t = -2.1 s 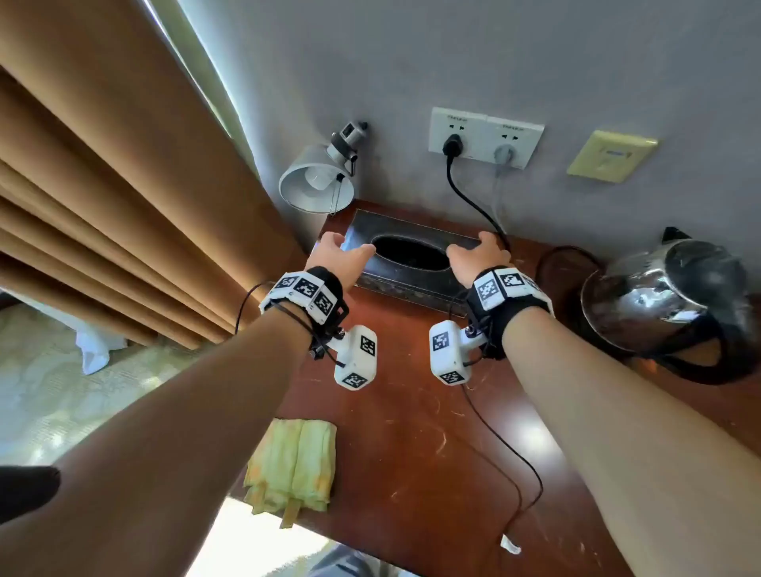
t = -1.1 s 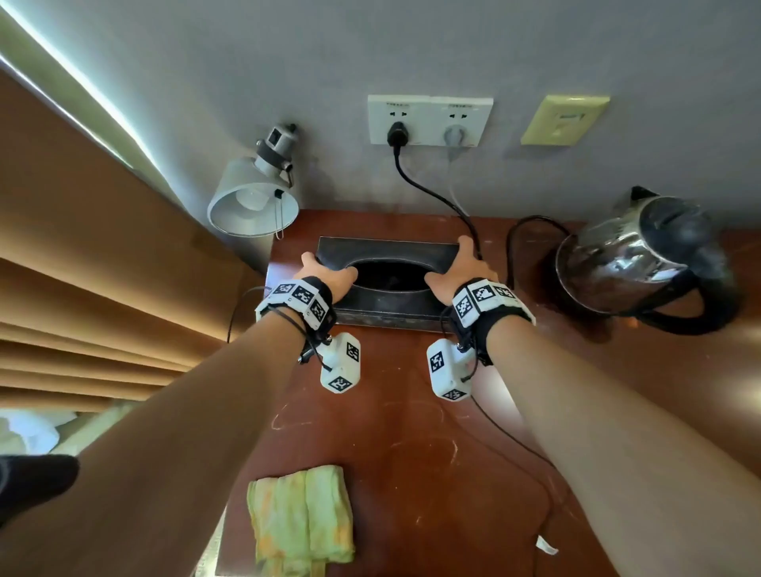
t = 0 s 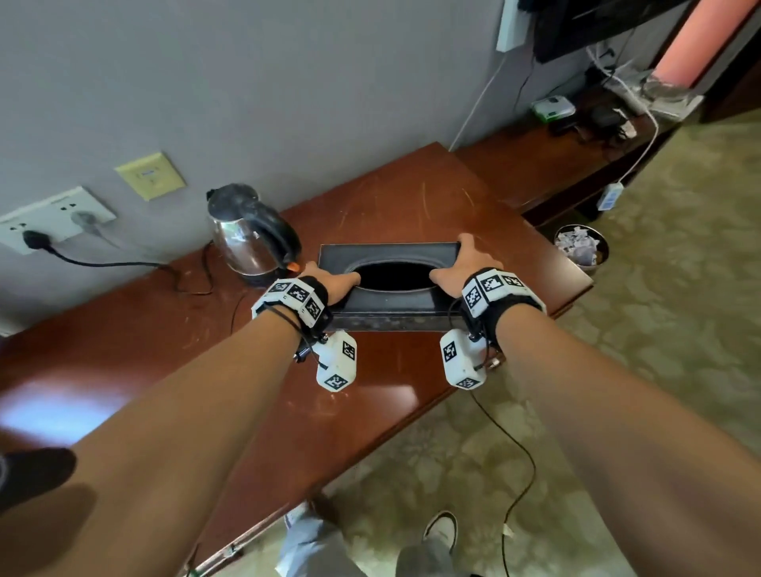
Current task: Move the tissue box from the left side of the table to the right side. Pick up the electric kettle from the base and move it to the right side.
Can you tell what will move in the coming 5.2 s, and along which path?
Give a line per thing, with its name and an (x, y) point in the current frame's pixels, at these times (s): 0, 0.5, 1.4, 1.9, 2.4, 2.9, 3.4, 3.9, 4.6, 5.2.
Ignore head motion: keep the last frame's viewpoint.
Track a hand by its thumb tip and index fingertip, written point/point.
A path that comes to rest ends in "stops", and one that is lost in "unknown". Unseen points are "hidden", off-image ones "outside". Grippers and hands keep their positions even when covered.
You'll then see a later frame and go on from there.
black tissue box: (392, 283) (488, 253) (525, 194) (509, 197) (503, 203) (505, 197) (524, 171) stops
left hand: (364, 269)/(310, 266) (496, 227)/(447, 224) (555, 148)/(506, 170) (524, 162)/(492, 179) (515, 171)/(489, 187) (508, 166)/(485, 189) (475, 149)/(480, 159) (418, 201)/(434, 200) (220, 233)/(235, 228) (136, 230)/(149, 226)
right hand: (437, 270)/(463, 237) (579, 233)/(605, 204) (600, 139)/(608, 115) (565, 145)/(568, 126) (552, 150)/(553, 133) (550, 146)/(552, 142) (516, 115)/(509, 123) (467, 146)/(471, 153) (275, 173)/(277, 197) (206, 189)/(212, 201)

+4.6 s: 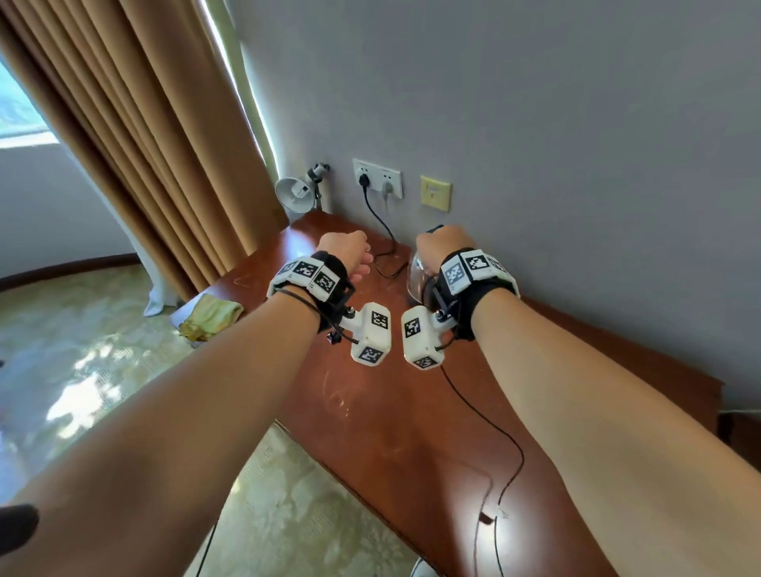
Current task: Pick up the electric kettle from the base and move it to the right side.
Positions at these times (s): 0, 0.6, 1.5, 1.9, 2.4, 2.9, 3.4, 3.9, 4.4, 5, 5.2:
steel electric kettle: (420, 274) (420, 274) (420, 274) (420, 274) (420, 274) (420, 274) (420, 274) (420, 274) (438, 260) (493, 283) (526, 315)
left hand: (363, 244)/(369, 248) (361, 210)/(365, 213) (347, 178)/(343, 179) (366, 178)/(362, 190) (371, 183)/(366, 191) (351, 190)/(351, 211) (357, 191)/(361, 207) (400, 215)/(395, 225) (434, 251)/(425, 266) (482, 258)/(467, 277) (519, 260)/(495, 284)
right hand: (419, 242)/(421, 258) (406, 220)/(408, 228) (364, 183)/(358, 192) (360, 195)/(373, 195) (365, 192)/(379, 189) (367, 195)/(379, 194) (385, 194)/(397, 196) (437, 228)/(460, 234) (427, 274)/(462, 268) (498, 292)/(515, 284) (536, 327)/(560, 320)

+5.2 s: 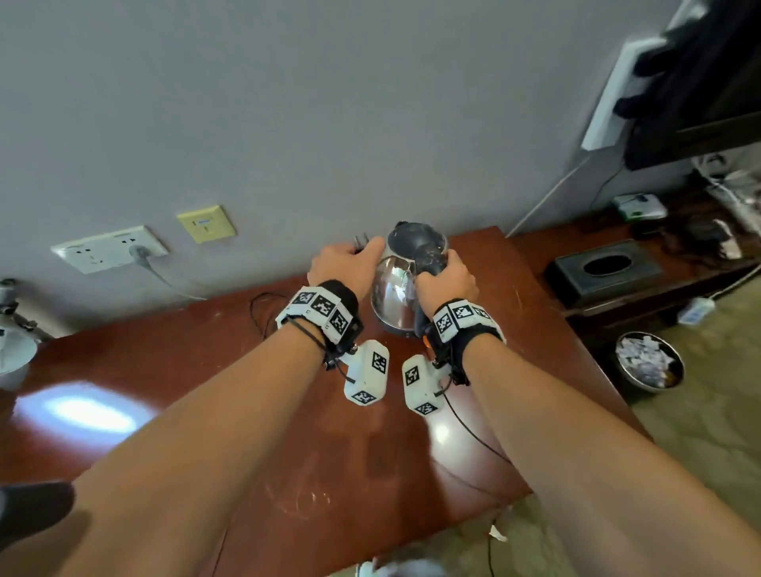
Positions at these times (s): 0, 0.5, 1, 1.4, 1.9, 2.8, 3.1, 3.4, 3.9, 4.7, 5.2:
steel electric kettle: (408, 276) (543, 312) (562, 327) (560, 312) (617, 290) (730, 264) (743, 265) (713, 256) (652, 248) (628, 257) (632, 253)
round black kettle base with cord: hidden (464, 341) (473, 361) (443, 347) stops
left hand: (379, 237)/(371, 270) (558, 268)/(531, 304) (537, 317)/(522, 349) (567, 355)/(529, 363) (605, 340)/(565, 328) outside/(740, 276) outside/(760, 263) (755, 232)/(727, 251) (690, 222)/(683, 237) (666, 225)/(665, 245) (672, 225)/(693, 233)
right hand: (426, 280)/(432, 261) (577, 334)/(592, 311) (617, 348)/(628, 319) (613, 326)/(620, 300) (664, 287)/(673, 266) outside outside outside (724, 229)/(731, 208) (715, 248)/(719, 217) (717, 224)/(713, 218)

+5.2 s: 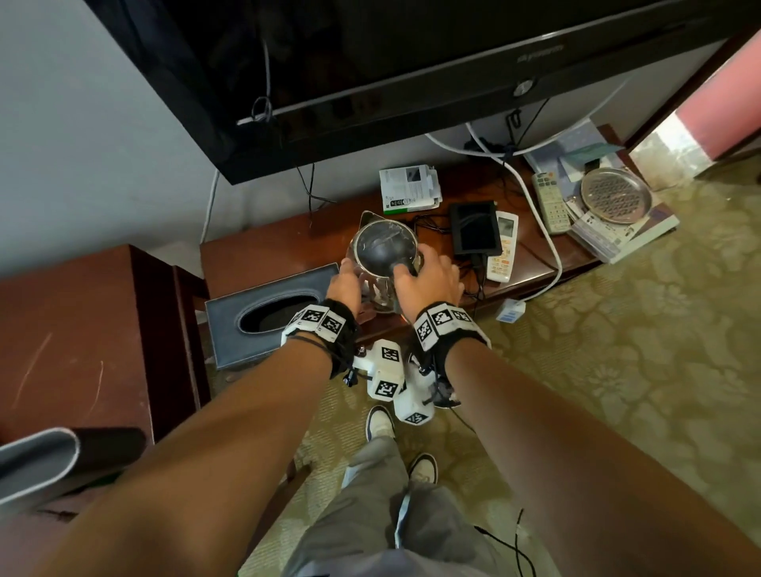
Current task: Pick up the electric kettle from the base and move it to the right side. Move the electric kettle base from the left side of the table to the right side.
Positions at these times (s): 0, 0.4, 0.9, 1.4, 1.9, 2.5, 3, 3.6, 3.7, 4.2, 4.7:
steel electric kettle: (384, 258) (371, 264) (402, 264) stops
round black kettle base with cord: outside outside outside outside outside outside outside (180, 300) (208, 294) (259, 297) (261, 298)
left hand: (348, 259)/(367, 276) (307, 280)/(315, 287) (67, 457)/(71, 459) outside outside outside outside (158, 289)/(140, 313) (188, 286)/(175, 305) (243, 300)/(231, 316) (237, 305)/(233, 317)
right hand: (400, 264)/(417, 245) (357, 251)/(361, 239) (71, 405)/(66, 398) outside outside outside (12, 327)/(27, 334) (223, 242)/(228, 238) (244, 243)/(246, 238) (259, 272)/(258, 246) (275, 297)/(270, 271)

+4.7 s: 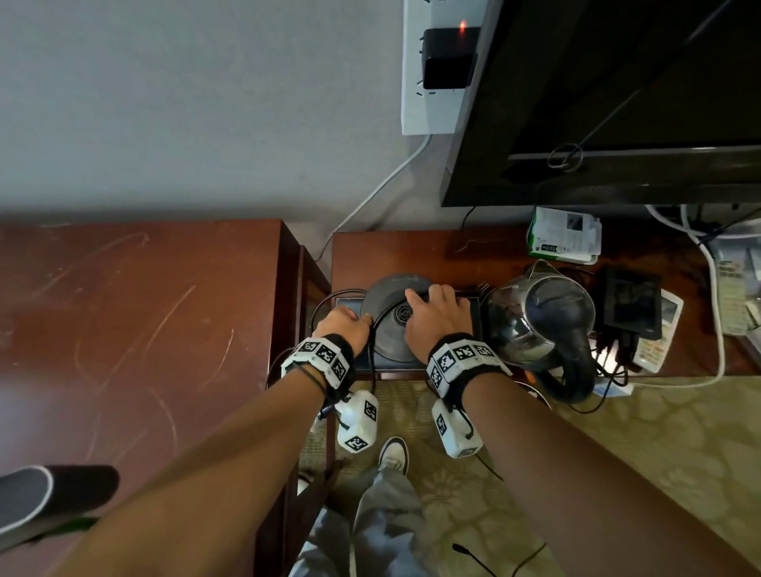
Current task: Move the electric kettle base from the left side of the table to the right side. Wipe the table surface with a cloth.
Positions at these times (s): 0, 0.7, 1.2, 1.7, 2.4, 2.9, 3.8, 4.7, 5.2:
round black kettle base with cord: (400, 315) (382, 343) (382, 343) (382, 343) hidden hidden hidden hidden hidden
left hand: (368, 312)/(357, 320) (297, 305)/(304, 317) (31, 377)/(38, 391) outside outside outside outside outside outside
right hand: (413, 318)/(411, 288) (362, 278)/(356, 284) (116, 325)/(120, 330) outside outside outside outside outside outside

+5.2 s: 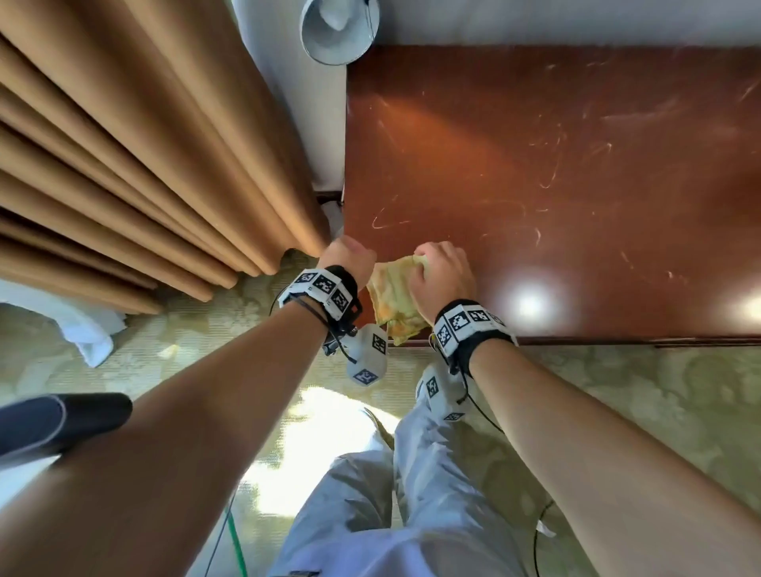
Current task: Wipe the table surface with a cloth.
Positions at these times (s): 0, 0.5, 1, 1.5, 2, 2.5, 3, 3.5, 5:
folded yellow cloth: (398, 295) (418, 288) (412, 268) (400, 279) (406, 233) (407, 274) (392, 260) (386, 293) (399, 190)
left hand: (366, 253)/(366, 260) (371, 270)/(346, 234) (355, 271)/(343, 236) (346, 265)/(358, 260) (346, 265)/(347, 260) (348, 262)/(349, 263) (345, 265)/(349, 265) (338, 272)/(341, 266) (353, 225)/(342, 236)
right hand: (423, 262)/(417, 257) (382, 283)/(393, 258) (379, 261)/(391, 230) (363, 276)/(374, 246) (372, 229)/(380, 199) (383, 282)/(382, 251) (361, 259)/(369, 228) (351, 300)/(358, 265) (373, 195)/(381, 161)

